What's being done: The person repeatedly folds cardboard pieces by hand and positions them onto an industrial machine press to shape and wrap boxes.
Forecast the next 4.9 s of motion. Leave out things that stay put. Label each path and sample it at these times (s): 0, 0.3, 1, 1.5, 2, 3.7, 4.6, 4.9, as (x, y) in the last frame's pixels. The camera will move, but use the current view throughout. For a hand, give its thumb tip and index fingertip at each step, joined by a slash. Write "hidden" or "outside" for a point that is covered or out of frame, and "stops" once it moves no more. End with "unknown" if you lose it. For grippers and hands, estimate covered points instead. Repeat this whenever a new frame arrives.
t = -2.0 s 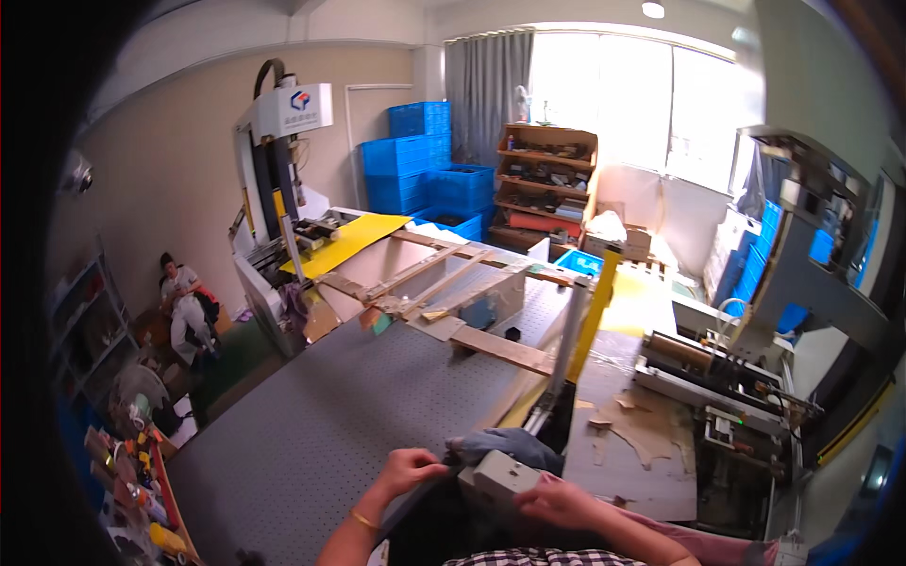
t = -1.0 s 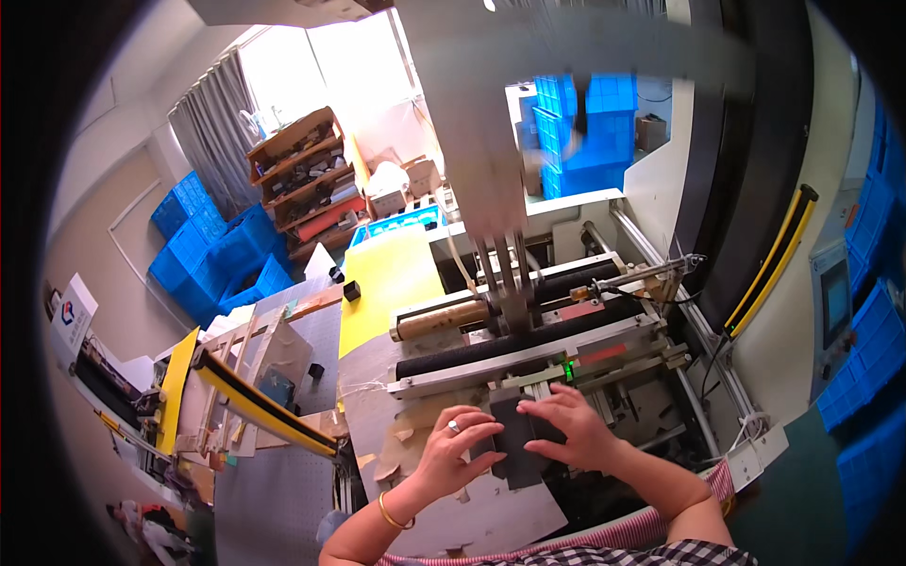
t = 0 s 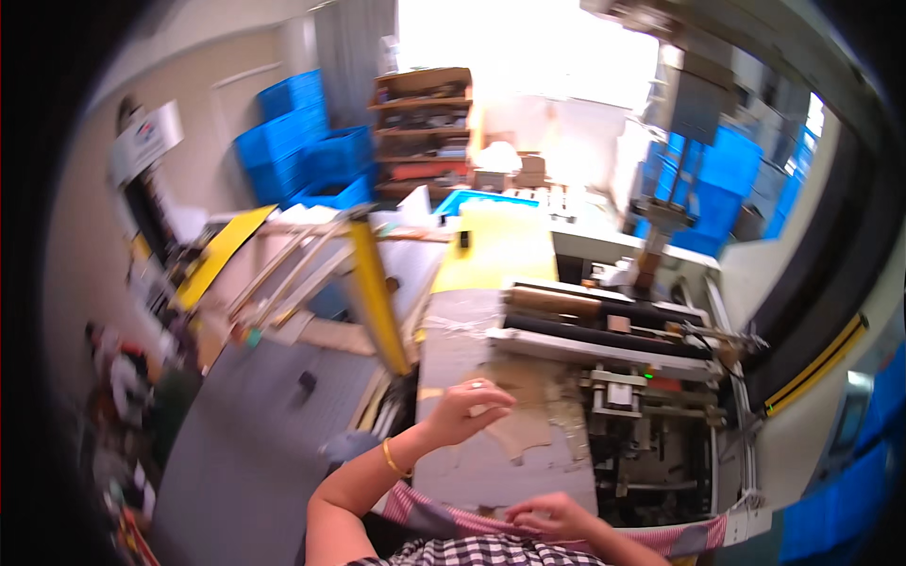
dark cardboard box blank: hidden outside (240, 512) outside (665, 449) hidden hidden hidden
dark cardboard box blank: hidden outside outside hidden hidden outside outside (652, 541)
left hand: (500, 409)/(503, 395) (273, 495)/(273, 496) (271, 509)/(275, 512) (488, 520)/(485, 507) (574, 466)/(583, 448) outside (495, 524)/(495, 512) (564, 501)/(569, 485)
right hand: (523, 513)/(512, 508) (409, 548)/(403, 542) (345, 554)/(339, 543) (519, 520)/(511, 499) (604, 460)/(612, 426) (339, 554)/(337, 547) (523, 526)/(519, 502) (594, 498)/(599, 466)

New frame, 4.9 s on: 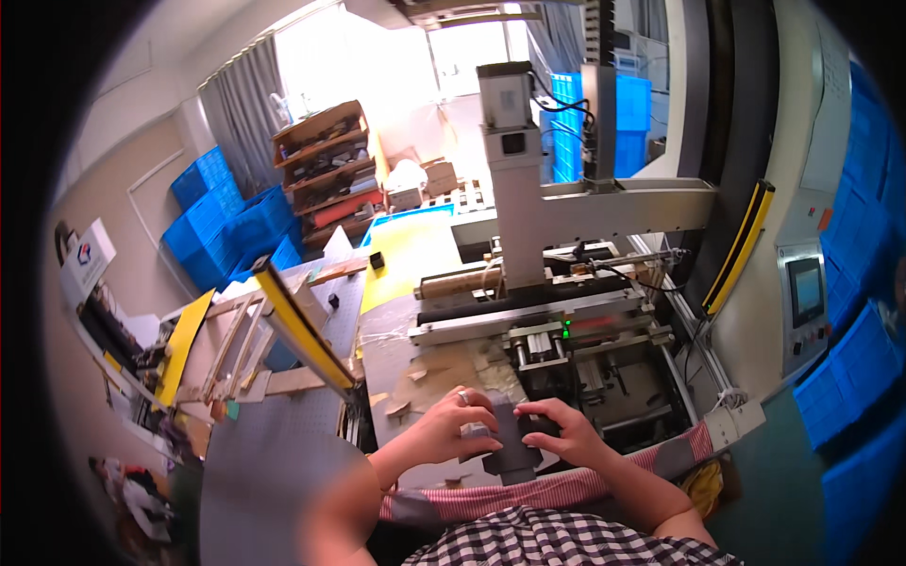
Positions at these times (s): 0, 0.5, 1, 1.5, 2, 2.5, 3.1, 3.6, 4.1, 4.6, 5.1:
dark cardboard box blank: (511, 443) (530, 278) (518, 226) hidden hidden hidden hidden hidden hidden hidden hidden
dark cardboard box blank: outside outside outside outside outside (285, 507) (502, 456) (523, 315) (524, 215) hidden hidden
left hand: (496, 449)/(495, 434) (504, 331)/(501, 294) (515, 242)/(502, 201) (320, 460)/(323, 459) outside (305, 513)/(304, 512) (487, 457)/(485, 444) (503, 352)/(502, 319) (516, 246)/(504, 205) (325, 452)/(327, 450) outside
right hand: (526, 439)/(521, 410) (534, 326)/(533, 289) (548, 215)/(548, 200) (437, 527)/(429, 528) outside (360, 530)/(349, 517) (519, 449)/(509, 424) (533, 342)/(531, 302) (542, 220)/(545, 198) (450, 522)/(440, 520) outside

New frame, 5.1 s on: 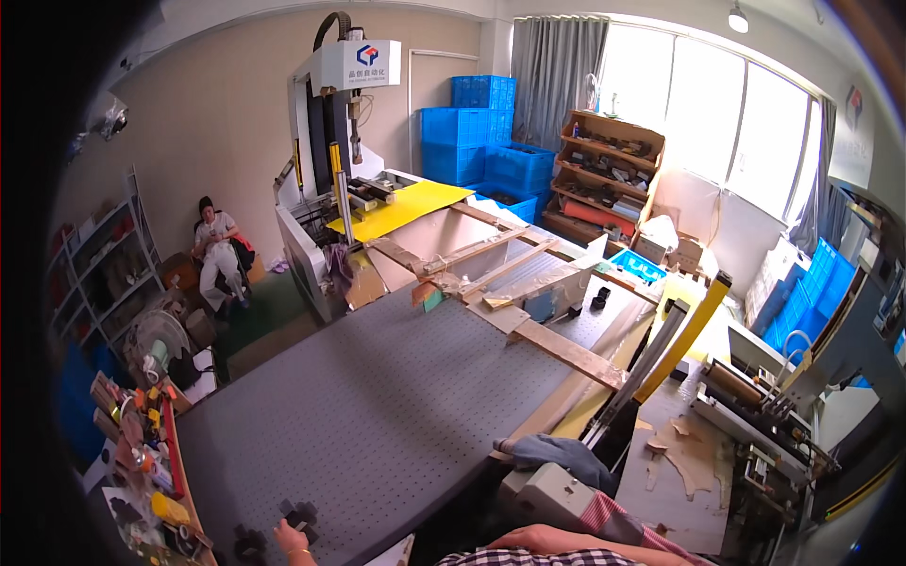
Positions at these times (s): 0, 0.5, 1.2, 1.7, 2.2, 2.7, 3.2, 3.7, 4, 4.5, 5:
dark cardboard box blank: (299, 519) (537, 480) (810, 514) (829, 435) (820, 383) hidden hidden hidden hidden hidden hidden
dark cardboard box blank: (249, 543) (249, 543) (249, 543) (249, 543) (249, 543) (249, 543) (249, 543) (554, 479) (740, 543) (792, 506) (820, 417)
left hand: (296, 528)/(288, 521) (499, 474)/(500, 472) (740, 523)/(740, 519) (757, 461)/(763, 449) (790, 389)/(802, 355) (571, 438)/(573, 433) (286, 531)/(283, 528) (507, 483)/(509, 481) (691, 535)/(689, 526) (725, 520)/(735, 507) (773, 424)/(782, 399)
right hand: (508, 552)/(491, 544) (589, 526)/(584, 509) (740, 532)/(736, 512) (769, 469)/(780, 440) (804, 387)/(814, 367) (642, 555)/(630, 551) (504, 559)/(489, 549) (596, 529)/(591, 512) (692, 543)/(697, 522) (742, 522)/(754, 498) (787, 428)/(794, 410)

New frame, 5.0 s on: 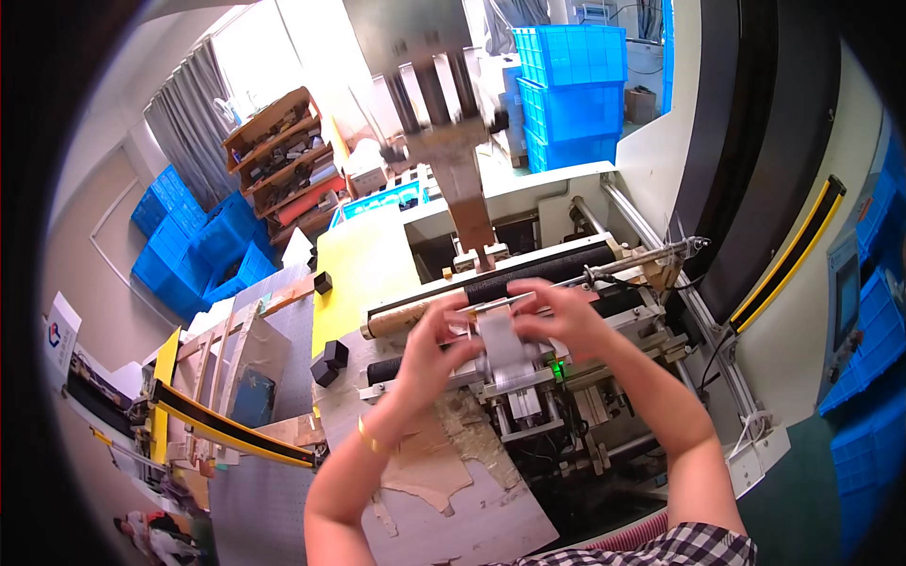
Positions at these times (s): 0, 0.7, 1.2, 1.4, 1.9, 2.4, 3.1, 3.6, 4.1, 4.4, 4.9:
dark cardboard box blank: hidden outside outside outside outside outside (484, 305) hidden hidden hidden hidden
left hand: (480, 349)/(464, 304) (387, 519)/(382, 511) outside outside outside outside/(418, 561) (471, 313)/(457, 271) (466, 398)/(442, 351) outside outside outside
right hand: (515, 331)/(511, 288) (480, 563)/(469, 561) outside outside (338, 355)/(337, 352) (464, 546)/(439, 523) (507, 294)/(504, 262) (502, 393)/(494, 389) outside outside outside

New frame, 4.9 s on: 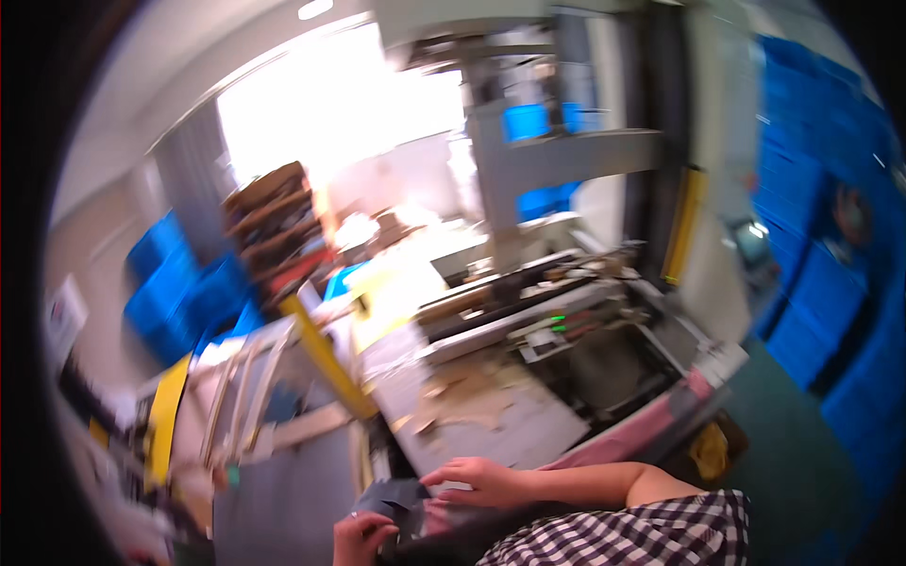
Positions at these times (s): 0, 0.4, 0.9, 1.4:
dark cardboard box blank: (402, 515) (573, 436) (563, 334) (508, 251)
left hand: (393, 529)/(388, 524) (540, 436)/(540, 427) (544, 375)/(541, 353) (498, 261)/(486, 235)
right hand: (446, 501)/(430, 487) (562, 444)/(543, 430) (563, 363)/(555, 334) (517, 254)/(511, 234)

